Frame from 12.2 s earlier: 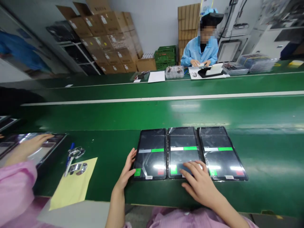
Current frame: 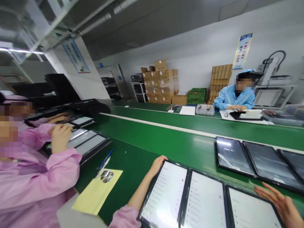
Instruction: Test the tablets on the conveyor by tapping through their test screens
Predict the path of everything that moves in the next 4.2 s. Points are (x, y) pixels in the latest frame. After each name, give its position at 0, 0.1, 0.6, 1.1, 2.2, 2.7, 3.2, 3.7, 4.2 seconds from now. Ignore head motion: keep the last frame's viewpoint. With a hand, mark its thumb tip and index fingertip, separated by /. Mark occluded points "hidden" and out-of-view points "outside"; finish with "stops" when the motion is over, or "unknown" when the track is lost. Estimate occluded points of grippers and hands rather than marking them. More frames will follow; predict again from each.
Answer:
tray of three black tablets: (205, 204) (204, 209) (206, 213) stops
left hand: (164, 155)/(167, 160) (165, 157)/(167, 158) (159, 166)/(166, 155) (162, 166)/(165, 153) (162, 158)/(164, 153) (162, 158)/(164, 153) (163, 162)/(162, 151) (162, 162)/(164, 152) (162, 162)/(164, 154)

